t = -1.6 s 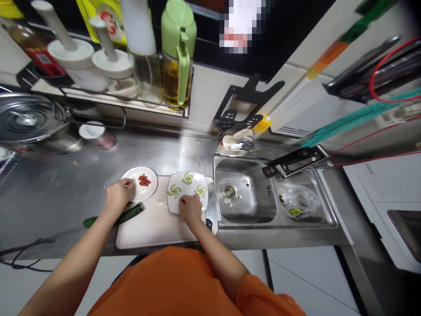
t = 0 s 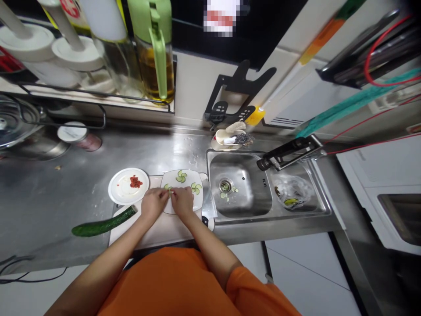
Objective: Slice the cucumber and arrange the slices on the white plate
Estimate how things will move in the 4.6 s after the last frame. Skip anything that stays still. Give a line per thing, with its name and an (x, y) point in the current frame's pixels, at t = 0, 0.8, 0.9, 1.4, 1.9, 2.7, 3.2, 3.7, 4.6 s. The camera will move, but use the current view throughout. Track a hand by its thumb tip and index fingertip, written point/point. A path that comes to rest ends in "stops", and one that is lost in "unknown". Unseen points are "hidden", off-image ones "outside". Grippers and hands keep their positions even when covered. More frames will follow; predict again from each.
left hand: (166, 192)/(167, 195) (166, 192)/(166, 195) (166, 192)/(166, 194) (157, 194)/(158, 194) (126, 185)/(128, 181) (126, 182)/(125, 183) (172, 179)/(173, 179) (180, 177)/(181, 178) (180, 177)/(182, 177)
right hand: (173, 193)/(170, 191) (173, 193)/(168, 190) (173, 193)/(168, 190) (175, 194)/(171, 190) (176, 200)/(172, 196) (177, 199)/(173, 196) (185, 190)/(183, 187) (185, 182)/(183, 178) (184, 181)/(182, 177)

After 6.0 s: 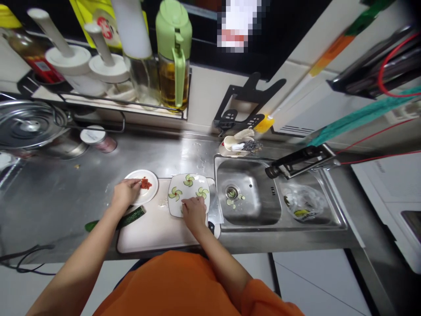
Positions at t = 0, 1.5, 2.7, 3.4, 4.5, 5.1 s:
left hand: (140, 183)/(141, 181) (198, 199)/(199, 199) (202, 191)/(202, 193) (202, 193)/(203, 193) (143, 183)/(143, 182) (142, 181)/(142, 180)
right hand: (185, 204)/(181, 202) (204, 200)/(201, 201) (205, 195)/(203, 196) (205, 196)/(204, 196) (196, 202)/(193, 203) (195, 203)/(192, 203)

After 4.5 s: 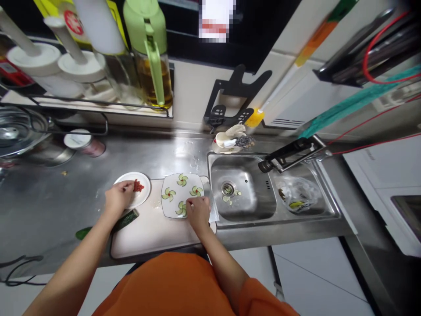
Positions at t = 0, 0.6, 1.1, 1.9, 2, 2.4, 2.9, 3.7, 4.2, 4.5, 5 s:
left hand: (134, 185)/(135, 184) (133, 183)/(133, 183) (130, 186)/(128, 184) (180, 209)/(180, 208) (181, 209)/(180, 208) (180, 210)/(181, 210) stops

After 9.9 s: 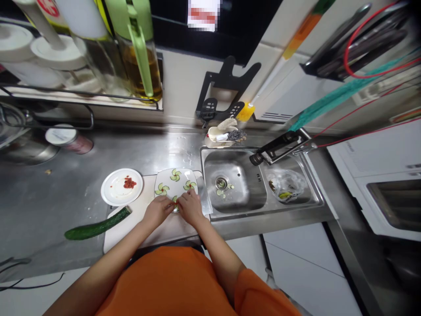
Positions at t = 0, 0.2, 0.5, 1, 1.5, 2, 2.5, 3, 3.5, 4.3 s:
square white plate with cucumber slices: (176, 190) (176, 190) (176, 190) (176, 190) (176, 190) (176, 190) (176, 190) (176, 190) (176, 190) (175, 200)
left hand: (174, 204)/(173, 206) (173, 205)/(173, 207) (173, 205)/(173, 206) (173, 205)/(173, 206) (172, 204)/(172, 205) (150, 211)/(151, 206) (159, 209)/(158, 202) (161, 207)/(159, 202) (163, 207)/(160, 201) (159, 218)/(155, 211)
right hand: (178, 202)/(178, 204) (178, 202)/(177, 204) (178, 203)/(177, 203) (178, 204)/(177, 203) (183, 203)/(182, 203) (195, 205)/(193, 206) (198, 205)/(197, 200) (198, 204)/(196, 200) (198, 204)/(196, 201) (190, 211)/(192, 201)

